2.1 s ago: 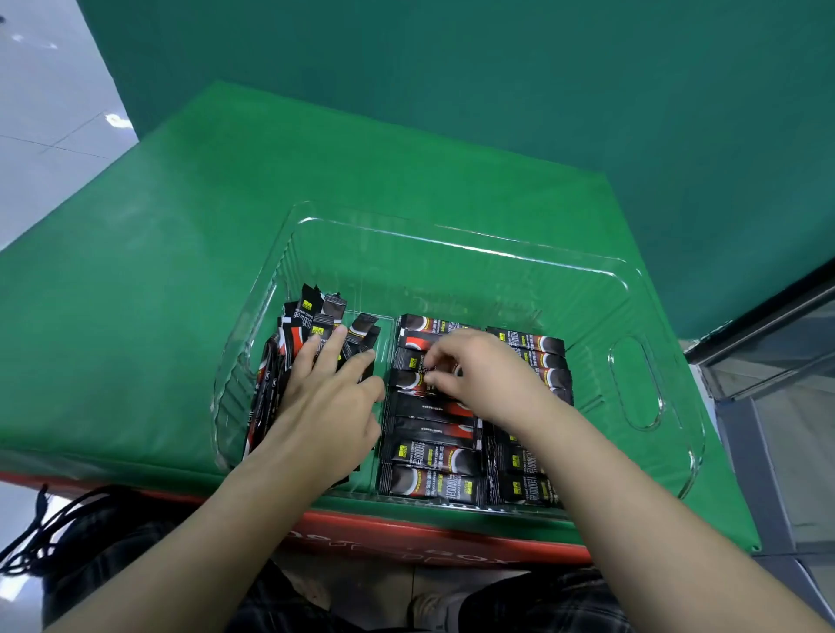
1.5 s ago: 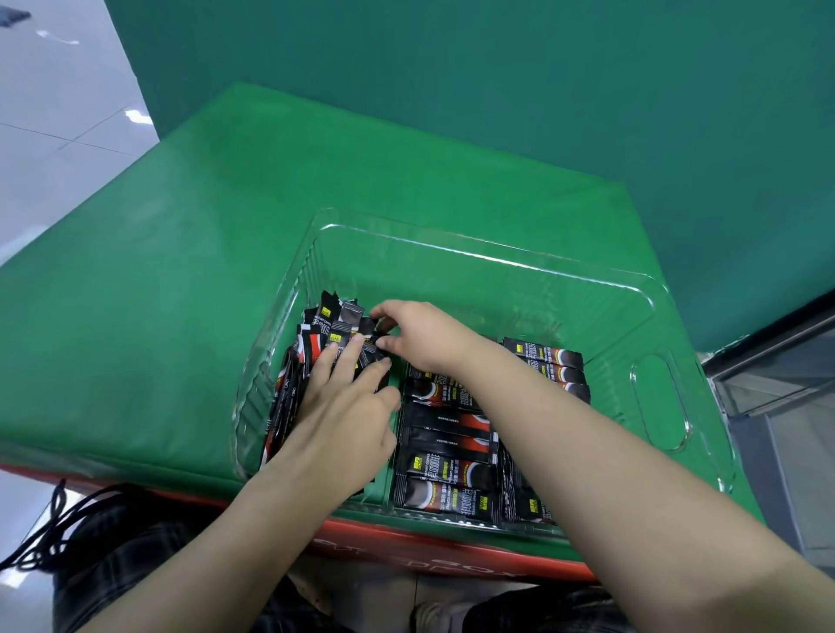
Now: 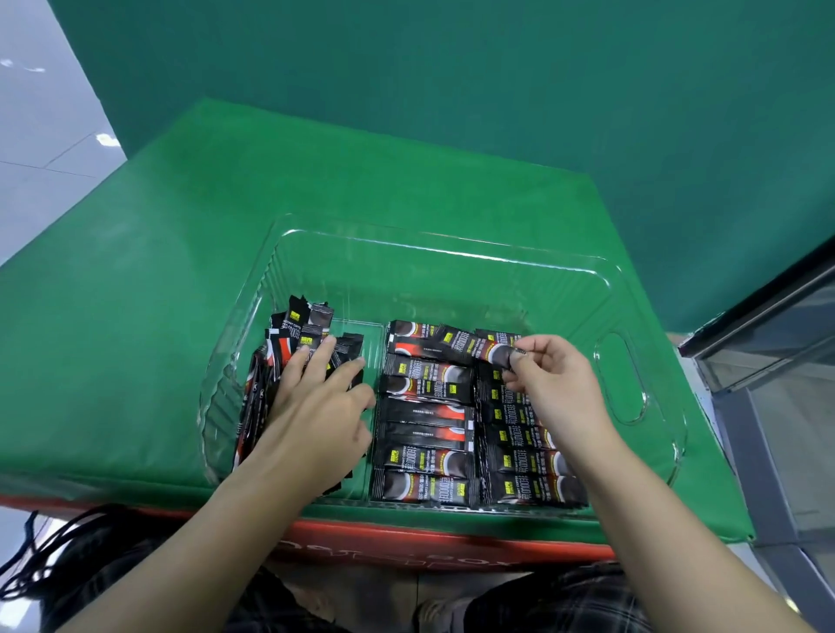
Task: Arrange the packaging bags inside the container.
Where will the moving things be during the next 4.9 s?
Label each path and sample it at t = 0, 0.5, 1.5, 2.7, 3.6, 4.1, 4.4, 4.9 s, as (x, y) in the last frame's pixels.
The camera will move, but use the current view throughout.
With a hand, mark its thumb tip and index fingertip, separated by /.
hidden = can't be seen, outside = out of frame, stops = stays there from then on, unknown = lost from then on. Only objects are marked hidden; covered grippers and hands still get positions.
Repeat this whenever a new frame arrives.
black coffee sachet: (475, 347) (429, 421) (418, 433) stops
black sachet with red stripe: hidden hidden hidden hidden (347, 350) (350, 347) (349, 346) (399, 321)
left hand: (369, 401)/(382, 382) (369, 404)/(381, 385) (368, 404)/(380, 387) (360, 417)/(370, 404) (370, 401)/(382, 384) (351, 433)/(358, 428) (355, 422)/(364, 412) (367, 405)/(379, 388)
right hand: (514, 353)/(511, 349) (470, 411)/(471, 416) (451, 377)/(447, 367) (427, 376)/(419, 363) (415, 384)/(418, 382) (361, 342)/(352, 319) (364, 331)/(358, 332) (428, 303)/(408, 274)

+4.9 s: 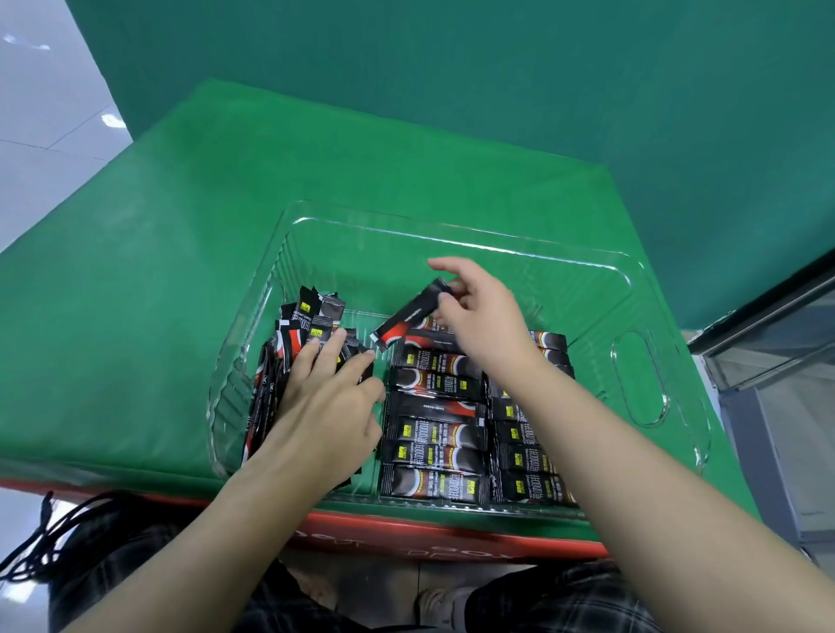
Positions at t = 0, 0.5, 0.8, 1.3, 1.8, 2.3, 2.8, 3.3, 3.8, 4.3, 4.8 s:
black sachet with red stripe: (411, 315) (452, 456) (443, 481) (437, 487) stops
black coffee sachet: hidden hidden hidden hidden (329, 314) (329, 314) (364, 301) (469, 436) (446, 457) (434, 460) (428, 452)
left hand: (377, 399)/(388, 382) (376, 400)/(389, 383) (379, 398)/(392, 378) (372, 407)/(385, 391) (377, 400)/(390, 383) (372, 406)/(384, 391) (368, 412)/(379, 403) (410, 405)/(392, 382) (420, 413)/(393, 380) (401, 400)/(392, 380) (392, 402)/(391, 383)
right hand: (441, 296)/(422, 266) (485, 433)/(488, 436) (475, 465)/(481, 466) (434, 434)/(432, 415) (424, 437)/(423, 414) (363, 312)/(360, 302) (381, 286)/(370, 262) (502, 416)/(502, 418) (472, 437)/(479, 443) (430, 456)/(428, 425) (430, 451)/(434, 430)

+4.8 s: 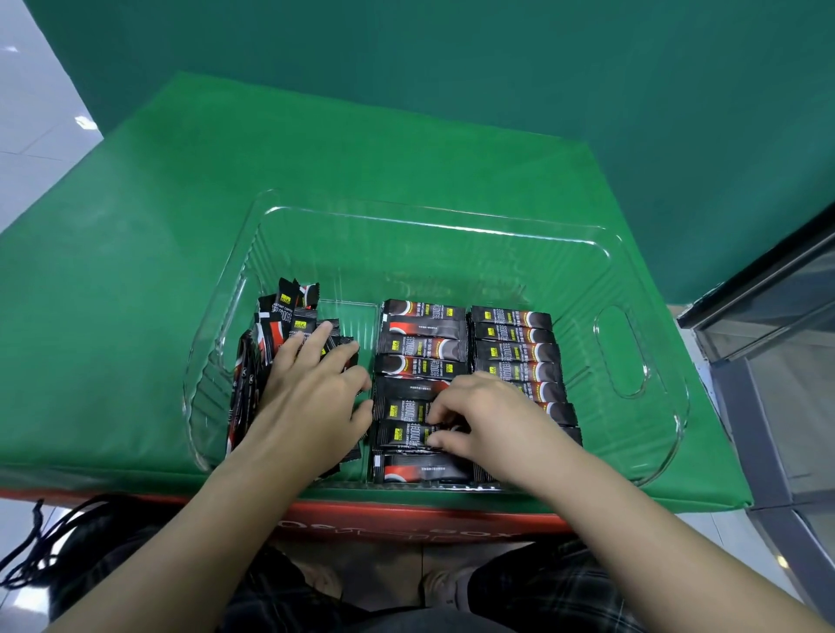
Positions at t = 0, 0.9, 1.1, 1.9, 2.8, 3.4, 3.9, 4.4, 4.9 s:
left hand: (378, 389)/(377, 371) (390, 395)/(376, 369) (379, 402)/(374, 364) (365, 401)/(377, 365) (369, 407)/(379, 369) (364, 404)/(380, 369) (366, 405)/(380, 369) (378, 408)/(381, 369) (380, 407)/(380, 368)
right hand: (417, 434)/(421, 414) (352, 317)/(337, 298) (336, 319)/(322, 302) (414, 433)/(409, 415) (417, 444)/(421, 408) (423, 440)/(434, 414) (420, 432)/(418, 412) (431, 462)/(438, 446) (433, 426)/(435, 403)

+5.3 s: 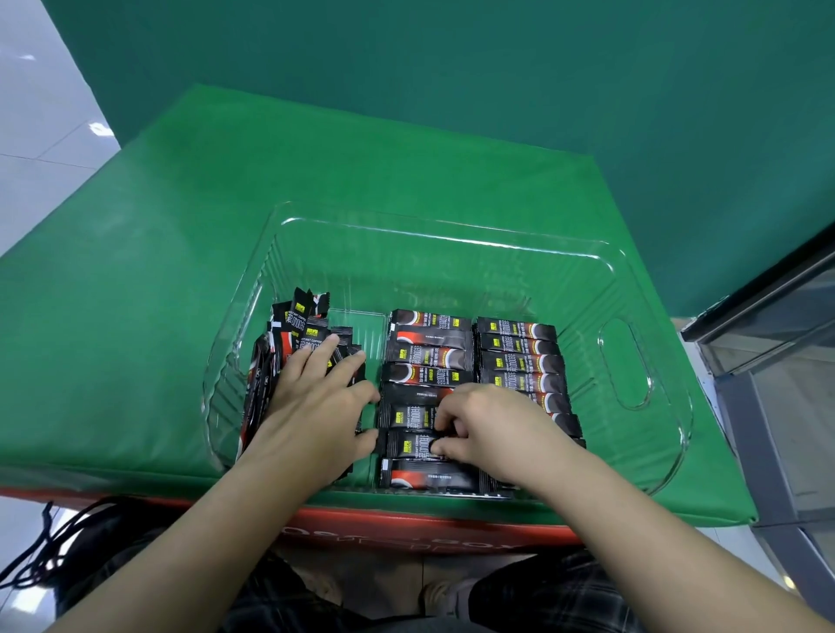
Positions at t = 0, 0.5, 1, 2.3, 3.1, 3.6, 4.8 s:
black coffee sachet: hidden (325, 335) (329, 336) (398, 432) (477, 431) (467, 425) (423, 319)
right hand: (422, 439)/(429, 416) (392, 374)/(393, 359) (340, 331)/(338, 331) (394, 378)/(393, 375) (460, 366)/(460, 372) (453, 401)/(454, 409) (445, 321)/(429, 313)

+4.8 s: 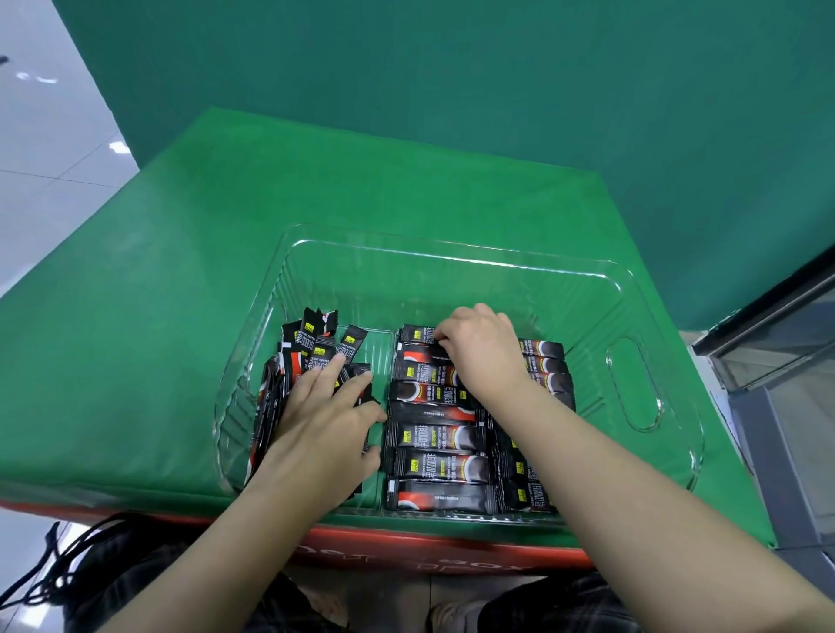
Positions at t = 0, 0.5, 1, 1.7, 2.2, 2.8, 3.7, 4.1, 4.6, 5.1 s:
black coffee sachet: (350, 345) (351, 341) (393, 304) (416, 347) (409, 353) hidden hidden (413, 360) stops
black coffee sachet: hidden hidden hidden (310, 328) (310, 328) (311, 329) (420, 375) (415, 376) stops
right hand: (452, 339)/(436, 331) (355, 342)/(361, 321) (404, 288)/(409, 289) (432, 339)/(401, 319) (399, 354)/(390, 340) (315, 312)/(321, 307) (402, 358)/(402, 355) (416, 373)/(414, 352) (426, 374)/(420, 352) (423, 370)/(417, 349)

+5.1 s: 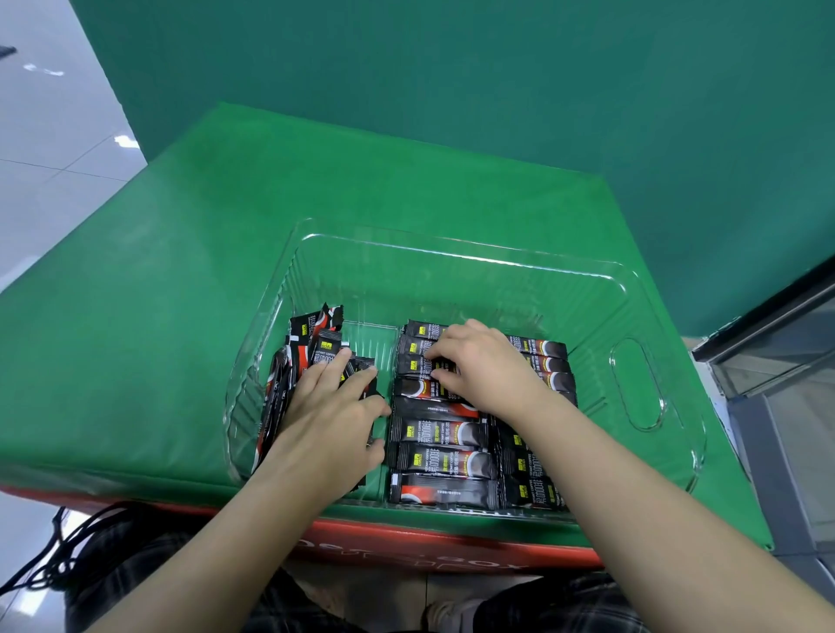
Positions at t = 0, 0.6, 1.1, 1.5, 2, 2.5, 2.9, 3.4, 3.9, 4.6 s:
black coffee sachet: (326, 320) (326, 320) (336, 308) (429, 345) (435, 360) (439, 378) (437, 377) (432, 388) (426, 390) (423, 388)
right hand: (428, 367)/(422, 346) (341, 328)/(336, 300) (350, 287)/(351, 288) (461, 340)/(461, 338) (483, 365)/(488, 366) (488, 384)/(495, 387) (479, 383)/(483, 384) (452, 393)/(444, 368) (437, 391)/(434, 365) (431, 376)/(433, 366)

